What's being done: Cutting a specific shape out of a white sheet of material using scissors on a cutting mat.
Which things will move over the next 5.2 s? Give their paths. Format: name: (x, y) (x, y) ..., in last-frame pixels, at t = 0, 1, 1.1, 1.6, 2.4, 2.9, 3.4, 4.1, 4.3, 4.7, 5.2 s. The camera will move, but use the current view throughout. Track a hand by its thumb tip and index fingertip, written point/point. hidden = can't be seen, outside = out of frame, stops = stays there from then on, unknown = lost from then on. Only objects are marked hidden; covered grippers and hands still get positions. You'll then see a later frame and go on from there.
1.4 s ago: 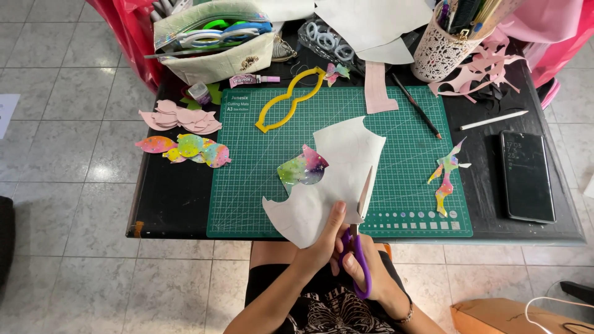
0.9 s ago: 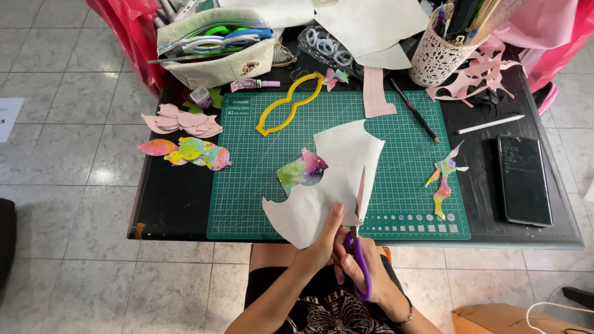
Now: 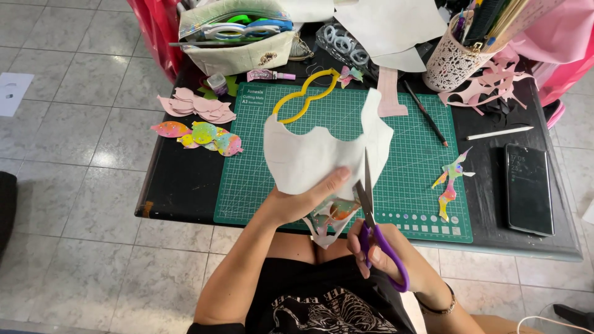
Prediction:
purple-handled scissors: (370, 225) (374, 210) (373, 210) (370, 202) (373, 207) (373, 210) (375, 214) (379, 219) (379, 218) (380, 218) (384, 221)
white sheet with colourful reverse: (327, 160) (372, 148) (373, 148) (395, 151) (392, 157) (394, 160) (396, 166) (392, 170) (395, 176) (391, 175) (396, 168)
multicoloured scrap with cut-out holes: (332, 219) (332, 209) (331, 209) (330, 179) hidden hidden hidden hidden hidden hidden hidden
left hand: (347, 173)/(348, 152) (349, 162)/(328, 185) (350, 161)/(330, 186) (355, 171)/(342, 170) (357, 169)/(336, 118) (361, 176)/(343, 130) (365, 183)/(344, 131) (360, 182)/(349, 129) (363, 189)/(353, 128) (361, 192)/(350, 133) (365, 195)/(359, 137)
right hand: (371, 254)/(357, 259) (375, 238)/(361, 241) (372, 240)/(362, 241) (352, 229)/(353, 223) (356, 244)/(351, 228) (362, 241)/(364, 238) (366, 249)/(365, 243) (366, 251)/(379, 249) (372, 253)/(373, 248) (374, 254)/(384, 249) (385, 260)/(381, 250)

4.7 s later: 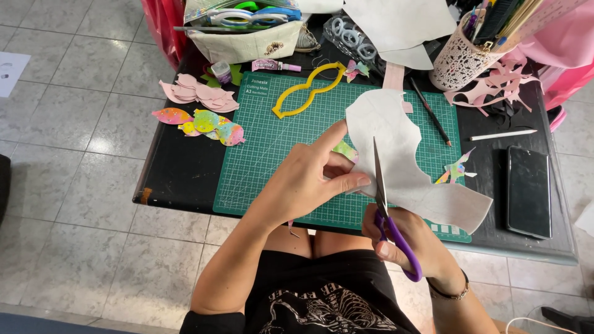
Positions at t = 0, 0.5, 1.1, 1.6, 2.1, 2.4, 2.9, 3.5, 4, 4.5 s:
purple-handled scissors: (384, 212) (389, 214) (390, 214) (390, 211) (390, 211) (387, 213) (370, 216) (367, 229) (363, 230) (361, 230)
white sheet with colourful reverse: (399, 167) (404, 161) (403, 162) (410, 168) (408, 169) (405, 167) (381, 179) (381, 193) (381, 190) (377, 188)
multicoloured scrap with cut-out holes: hidden hidden hidden hidden hidden hidden (288, 170) (291, 182) stops
left hand: (367, 183)/(359, 123) (371, 186)/(368, 128) (368, 189)/(364, 128) (373, 191)/(377, 130) (372, 191)/(376, 127) (372, 190)/(374, 128) (356, 176)/(356, 176) (353, 175)/(350, 180) (357, 195)/(355, 199) (354, 195)/(354, 198)
right hand: (378, 246)/(386, 242) (389, 253)/(383, 243) (383, 250)/(391, 244) (392, 251)/(386, 241) (384, 247)/(389, 240) (379, 246)/(385, 241) (357, 243)/(366, 246) (361, 254)/(361, 259) (355, 251)/(351, 262) (349, 249)/(356, 263)

